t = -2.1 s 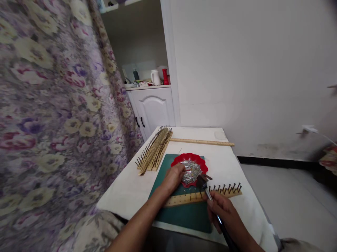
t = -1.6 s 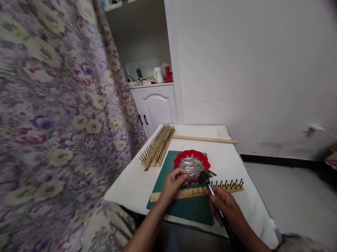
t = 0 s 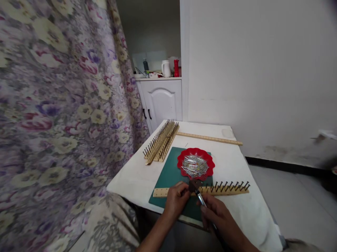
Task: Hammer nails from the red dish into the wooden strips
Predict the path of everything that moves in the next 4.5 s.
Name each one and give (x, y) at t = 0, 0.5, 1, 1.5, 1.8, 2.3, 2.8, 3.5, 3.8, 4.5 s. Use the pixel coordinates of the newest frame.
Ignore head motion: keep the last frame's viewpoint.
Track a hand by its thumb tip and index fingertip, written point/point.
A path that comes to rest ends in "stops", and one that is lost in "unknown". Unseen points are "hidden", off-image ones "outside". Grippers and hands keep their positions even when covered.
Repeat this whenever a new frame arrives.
claw hammer with black handle: (204, 205) (215, 199) (217, 198) (217, 199) (214, 200) (213, 201) (198, 201) (215, 197) (225, 193) (226, 192)
steel nail: hidden hidden hidden (185, 164) (186, 185) (186, 187) (185, 188) (186, 189) hidden hidden
left hand: (189, 191)/(191, 196) (185, 178)/(187, 179) (187, 166)/(189, 169) (185, 166)/(187, 168) (185, 183)/(185, 185) (185, 184)/(185, 187) (184, 186)/(186, 189) (181, 194)/(181, 185) (184, 197)/(184, 190) (185, 197)/(185, 192)
right hand: (201, 204)/(199, 207) (211, 197)/(209, 199) (213, 196)/(211, 199) (214, 197)/(211, 199) (211, 199)/(208, 201) (209, 200)/(207, 202) (193, 195)/(193, 200) (211, 194)/(208, 196) (223, 189)/(218, 189) (224, 189)/(218, 189)

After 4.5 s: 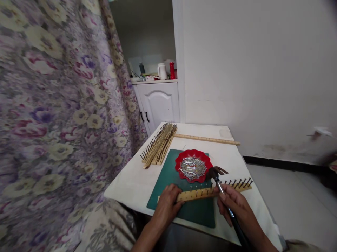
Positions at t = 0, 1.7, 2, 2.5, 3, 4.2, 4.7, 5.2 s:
claw hammer with black handle: (223, 195) (223, 194) (220, 195) (216, 200) (219, 203) (208, 208) (198, 210) (210, 203)
steel nail: hidden hidden hidden (200, 199) (210, 203) (186, 194) stops
left hand: (183, 201)/(183, 195) (189, 170)/(190, 172) (185, 167)/(187, 169) (197, 202)/(201, 206) (209, 206)/(208, 205) (185, 195)/(187, 199) (183, 197)/(184, 202) (180, 189)/(183, 190)
right hand: (221, 191)/(216, 191) (220, 190)/(216, 192) (216, 192)/(214, 193) (209, 199)/(209, 195) (212, 204)/(212, 200) (205, 208)/(201, 207) (194, 208)/(193, 210) (206, 200)/(203, 202)

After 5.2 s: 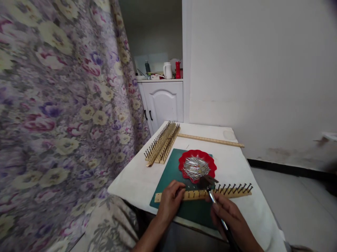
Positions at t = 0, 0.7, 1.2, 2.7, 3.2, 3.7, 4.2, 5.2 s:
claw hammer with black handle: (216, 204) (224, 198) (224, 198) (223, 202) (220, 202) (197, 204) (194, 206) (194, 207)
left hand: (184, 188)/(187, 189) (190, 172)/(192, 175) (194, 175)/(194, 176) (178, 192)/(179, 197) (182, 192)/(184, 194) (183, 193)/(182, 196) stops
right hand: (212, 201)/(209, 203) (221, 194)/(217, 196) (221, 194)/(217, 196) (220, 197)/(215, 198) (217, 199)/(214, 201) (192, 198)/(190, 202) (189, 201)/(188, 204) (190, 202)/(189, 205)

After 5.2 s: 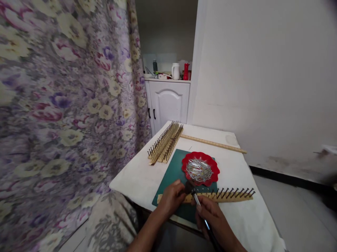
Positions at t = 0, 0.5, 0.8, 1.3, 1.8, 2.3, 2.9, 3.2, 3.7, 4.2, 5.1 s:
claw hammer with black handle: (200, 208) (225, 192) (230, 191) (229, 191) (230, 193) (229, 191) (229, 192) (228, 194) (228, 197) (222, 205) (207, 212)
steel nail: hidden hidden hidden hidden hidden hidden hidden hidden (194, 162) (181, 191) (188, 196)
left hand: (184, 194)/(184, 197) (185, 182)/(186, 183) (196, 174)/(198, 176) (195, 174)/(197, 176) (197, 171)/(198, 173) (195, 164)/(197, 165) (195, 167)/(195, 168) (195, 168)/(196, 169) (194, 163)/(194, 164) (182, 187)/(180, 189) (187, 197)/(188, 200)
right hand: (196, 203)/(194, 206) (223, 188)/(218, 189) (229, 187)/(223, 187) (228, 186)/(222, 188) (224, 186)/(221, 185) (224, 186)/(221, 186) (224, 187)/(221, 188) (223, 188)/(221, 189) (223, 191)/(219, 191) (220, 198)/(214, 198) (205, 210)/(200, 211)

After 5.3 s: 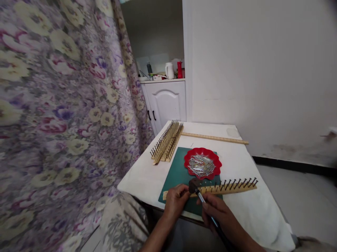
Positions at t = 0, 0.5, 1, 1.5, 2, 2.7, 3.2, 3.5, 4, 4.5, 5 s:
claw hammer with black handle: (205, 205) (204, 205) (221, 191) (228, 187) (227, 186) (228, 186) (228, 187) (228, 187) (227, 187) (227, 191) (225, 196)
steel nail: hidden hidden hidden hidden hidden hidden hidden hidden (200, 164) (217, 190) (206, 192)
left hand: (189, 192)/(191, 195) (188, 192)/(191, 195) (184, 190)/(186, 191) (195, 170)/(198, 171) (195, 168)/(197, 170) (196, 165)/(197, 168) (196, 165)/(197, 167) (197, 164)/(198, 166) (199, 166)/(202, 167) (215, 191)/(217, 195) (204, 189)/(204, 190)
right hand: (201, 202)/(199, 204) (200, 202)/(199, 206) (218, 187)/(214, 188) (225, 181)/(220, 183) (225, 180)/(221, 183) (224, 180)/(221, 184) (224, 180)/(222, 186) (223, 181)/(221, 187) (221, 182)/(219, 182) (219, 187)/(217, 183) (219, 190)/(217, 189)

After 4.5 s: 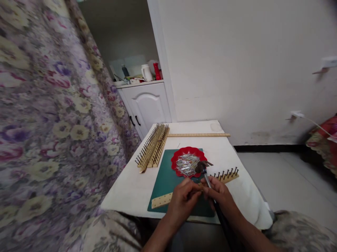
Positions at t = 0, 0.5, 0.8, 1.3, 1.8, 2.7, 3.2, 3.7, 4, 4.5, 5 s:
claw hammer with black handle: (211, 189) (209, 194) (208, 197) (207, 199) (197, 203) (183, 210) (182, 207) (184, 206) (192, 198) (210, 181) (212, 181)
steel nail: (202, 190) (191, 194) (169, 195) (174, 195) (175, 195) (173, 197) (174, 195) (175, 196) (173, 195) hidden hidden
left hand: (200, 192)/(202, 195) (188, 192)/(189, 192) (167, 191)/(171, 195) (173, 193)/(176, 195) (173, 194)/(176, 197) (173, 195)/(173, 202) (173, 196)/(173, 203) (173, 195)/(174, 202) (171, 197)/(174, 197) (183, 161)/(187, 162) (187, 159)/(188, 161)
right hand: (203, 186)/(202, 183) (202, 190)/(201, 189) (201, 192)/(200, 191) (200, 196)/(200, 194) (191, 198)/(189, 200) (176, 205)/(175, 208) (177, 202)/(175, 206) (177, 200)/(177, 205) (188, 194)/(186, 198) (206, 177)/(204, 179) (207, 176)/(205, 179)

